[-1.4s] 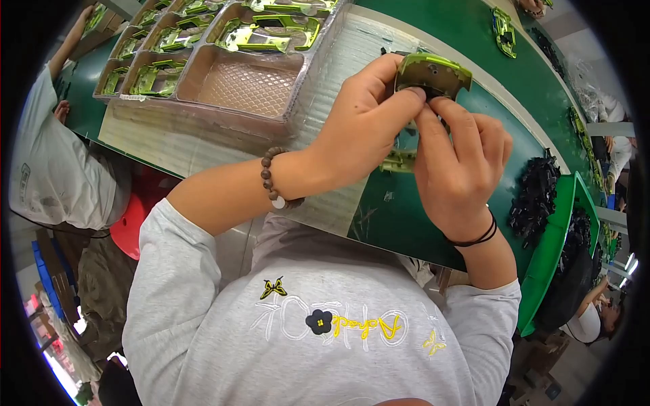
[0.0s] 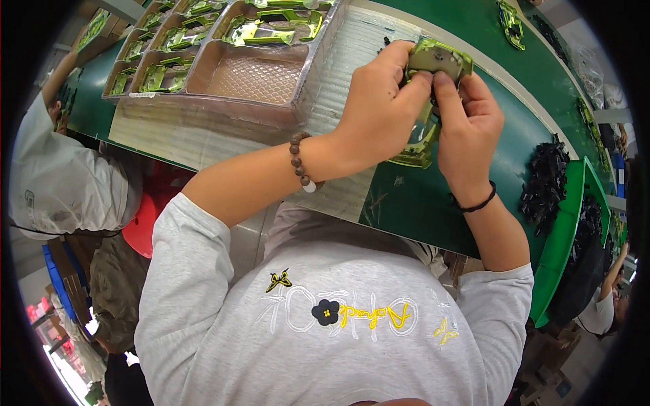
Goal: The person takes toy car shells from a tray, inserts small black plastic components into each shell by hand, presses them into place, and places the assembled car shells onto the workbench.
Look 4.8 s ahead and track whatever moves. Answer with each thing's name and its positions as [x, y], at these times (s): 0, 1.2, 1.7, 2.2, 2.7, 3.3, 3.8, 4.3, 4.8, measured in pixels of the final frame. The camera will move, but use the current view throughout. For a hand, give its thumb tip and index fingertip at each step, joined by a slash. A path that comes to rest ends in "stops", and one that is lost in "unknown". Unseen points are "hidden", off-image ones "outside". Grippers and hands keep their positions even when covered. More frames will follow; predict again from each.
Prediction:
green toy car shell: [427, 105] [408, 97] [397, 119] [398, 115] [407, 123] [498, 28] [515, 32] [522, 43] [522, 43]
green toy car shell: [272, 28] [272, 28] [272, 28] [272, 28] [272, 28] [291, 29] outside [420, 80] [412, 91]
black plastic insert: [433, 89] [413, 88] [418, 110] [417, 102] [418, 110] hidden hidden hidden hidden
thin black plastic strip: hidden [461, 124] [426, 58] [421, 58] [431, 58] hidden hidden hidden hidden
left hand: [424, 76]/[430, 63] [384, 25]/[428, 64] [414, 51]/[411, 80] [402, 40]/[427, 77] [408, 47]/[433, 87] [288, 59]/[287, 44] [382, 23]/outside [425, 56]/[442, 51] [408, 41]/[430, 59]
right hand: [439, 76]/[436, 62] [465, 127]/[458, 116] [448, 69]/[436, 49] [438, 69]/[433, 58] [443, 64]/[440, 52] [514, 47]/[506, 44] [508, 41]/[504, 53] [528, 143]/[541, 132] [521, 168]/[520, 153]

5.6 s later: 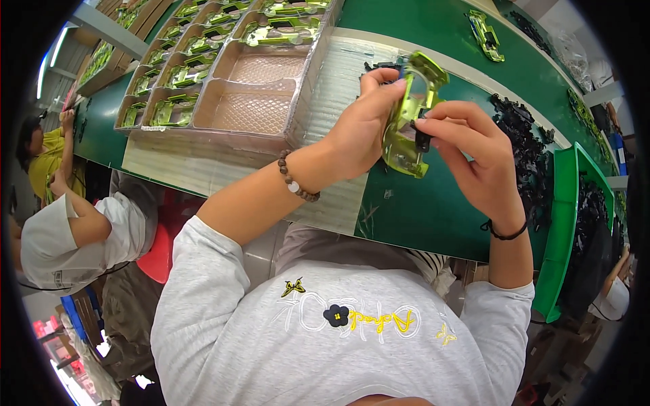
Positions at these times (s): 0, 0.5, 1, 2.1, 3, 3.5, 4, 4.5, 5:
green toy car shell: [414, 114] [421, 133] [409, 116] [418, 125] [408, 102] [368, 77] [353, 65] [370, 60] [407, 124]
black plastic insert: [422, 136] [412, 123] [412, 105] [429, 104] [407, 85] [356, 54] [343, 48] [362, 46] [413, 109]
thin black plastic strip: hidden hidden hidden hidden hidden [353, 162] [352, 129] [415, 148] [455, 96]
left hand: [396, 74]/[401, 78] [379, 51]/[438, 114] [397, 60]/[422, 107] [414, 88]/[423, 112] [400, 76]/[400, 65] [341, 33]/[379, 37] [319, 32]/[355, 34] [332, 30]/[354, 30] [399, 78]/[416, 73]
right hand: [440, 140]/[431, 123] [437, 151]/[425, 130] [426, 131]/[420, 111] [432, 137]/[423, 118] [412, 72]/[411, 59] [373, 170]/[364, 155] [363, 158]/[358, 148] [421, 159]/[412, 142] [468, 108]/[466, 95]

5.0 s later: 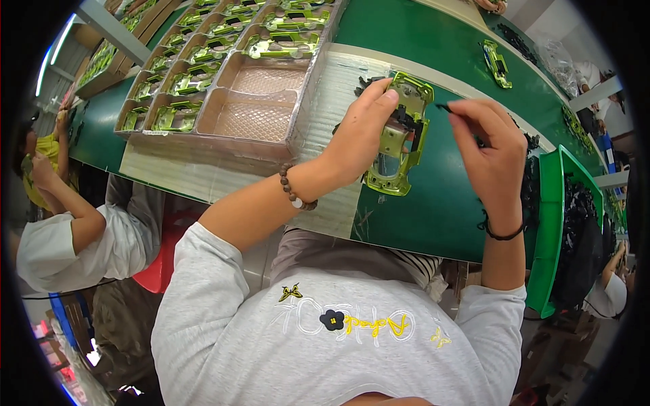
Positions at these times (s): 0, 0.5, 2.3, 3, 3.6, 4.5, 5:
green toy car shell: [399, 134] [398, 139] [466, 48] stops
green toy car shell: [282, 48] [282, 48] [406, 119] [378, 113] [372, 100] [409, 128] [403, 132]
thin black plastic strip: [444, 108] [416, 88] hidden hidden hidden hidden hidden
black plastic insert: hidden hidden hidden hidden [432, 152] [407, 116] [402, 111]
left hand: [393, 91]/[408, 87] [399, 98]/[411, 91] [384, 115]/[408, 121] [374, 69]/[405, 94] [359, 60]/[391, 82] [396, 99]/[416, 91] [400, 112]/[408, 100]
right hand: [455, 118]/[453, 106] [430, 95]/[426, 86] [420, 124]/[411, 110] [490, 144]/[486, 126] [453, 151]/[454, 129] [414, 143]/[410, 120] [412, 136]/[411, 123]

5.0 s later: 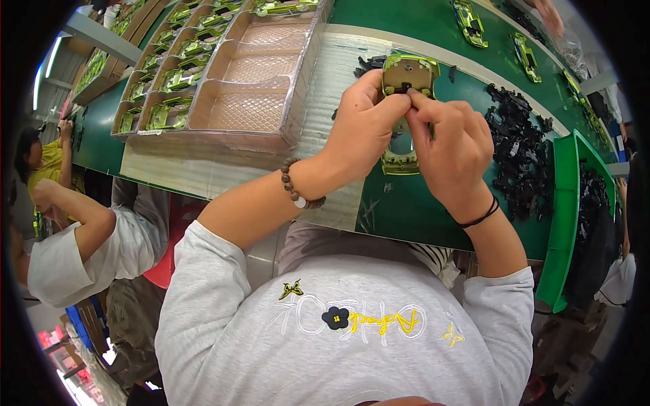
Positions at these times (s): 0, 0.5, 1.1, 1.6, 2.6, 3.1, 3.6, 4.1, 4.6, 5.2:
green toy car shell: [408, 114] [389, 103] [370, 104] [359, 119] [329, 118] [397, 53] [435, 5] [463, 21] stops
green toy car shell: [286, 7] [286, 7] [286, 7] [286, 7] [286, 7] [286, 7] outside [401, 74] [402, 97] [411, 116]
black plastic insert: [406, 90] [395, 92] [400, 93] [412, 108] [412, 107] hidden hidden hidden hidden hidden
thin black plastic strip: [452, 73] [447, 68] [444, 103] [392, 62] hidden hidden hidden hidden hidden hidden
black plastic insert: hidden hidden hidden hidden hidden hidden hidden [483, 89] [445, 116] [420, 135]
left hand: [403, 92]/[412, 79] [388, 77]/[389, 67] [393, 83]/[392, 75] [398, 90]/[395, 87] [404, 91]/[405, 85] [374, 37]/[363, 38] [271, 10]/outside [404, 48]/[409, 46] [361, 43]/[414, 63] [359, 42]/[424, 111]
right hand: [418, 118]/[416, 103] [470, 72]/[454, 61] [456, 104]/[448, 97] [422, 82]/[403, 60] [414, 59]/[408, 41] [439, 45]/[431, 38] [451, 19]/[454, 27] [488, 94]/[481, 76] [470, 118]/[460, 108] [445, 136]/[437, 123]

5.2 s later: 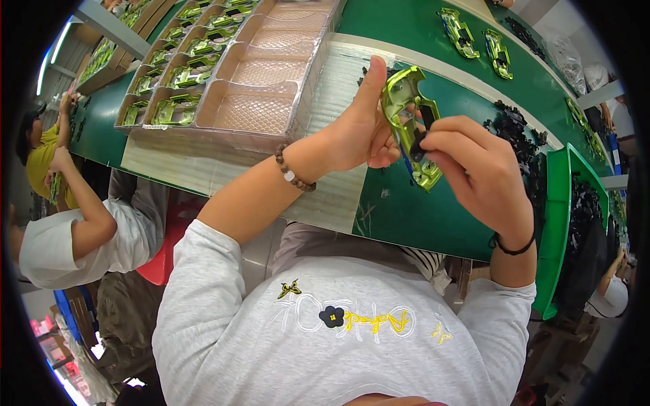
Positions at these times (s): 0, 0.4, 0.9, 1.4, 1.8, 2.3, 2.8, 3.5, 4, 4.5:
green toy car shell: [411, 127] [410, 138] [420, 125] [417, 138] [415, 140] [361, 81] [376, 103] [387, 115] [390, 127] [394, 136]
black plastic insert: [418, 145] [409, 120] [424, 110] [416, 119] [414, 119] [352, 64] [371, 84] [388, 100] [395, 114] [399, 122]
thin black plastic strip: hidden hidden hidden hidden hidden [387, 161] [409, 146] [440, 124] [396, 74] hidden
left hand: [367, 55]/[423, 122] [401, 78]/[418, 136] [418, 107]/[425, 107] [411, 115]/[404, 101] [409, 116]/[406, 103] [341, 45]/[366, 41] [349, 46]/[395, 71] [367, 63]/[402, 82] [370, 66]/[407, 99] [381, 72]/[416, 102]
right hand: [442, 146]/[435, 134] [427, 144]/[418, 125] [436, 132]/[433, 114] [423, 116]/[418, 94] [421, 111]/[412, 99] [414, 155]/[401, 144] [414, 175]/[411, 168] [450, 132]/[444, 119] [408, 81]/[406, 76] [426, 87]/[419, 78]

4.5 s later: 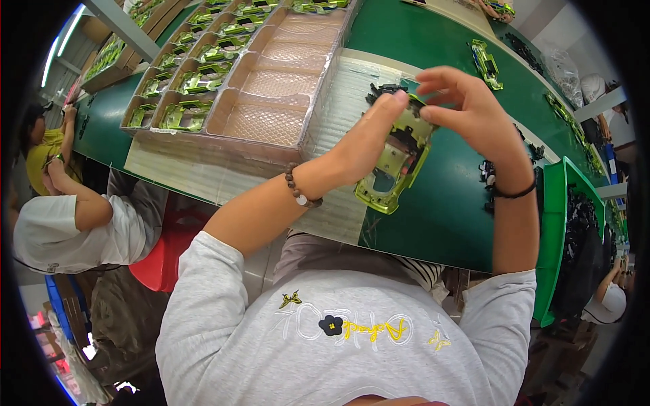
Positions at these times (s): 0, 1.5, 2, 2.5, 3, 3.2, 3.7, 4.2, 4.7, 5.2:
green toy car shell: [398, 152] [453, 41] stops
green toy car shell: [320, 4] [284, 34] [358, 93] [416, 128] [403, 121] [405, 122] [415, 140] [418, 141] [420, 143] [414, 151]
black plastic insert: hidden hidden hidden hidden [475, 144] [455, 144] [419, 129] [416, 126] [417, 124] [412, 136]
left hand: [389, 90]/[421, 120] [239, 51]/[254, 47] [301, 102]/[319, 95] [399, 88]/[422, 112] [383, 77]/[425, 102] [392, 83]/[425, 101] [407, 106]/[432, 110] [403, 113]/[431, 114] [404, 118]/[411, 104] [404, 129]/[407, 115]
right hand: [430, 105]/[425, 96] [354, 67]/[348, 55] [399, 92]/[383, 78] [461, 130]/[450, 127] [478, 156]/[476, 135] [464, 161]/[461, 140] [428, 151]/[421, 135] [421, 162]/[415, 141] [421, 154]/[419, 134] [418, 144]/[436, 124]

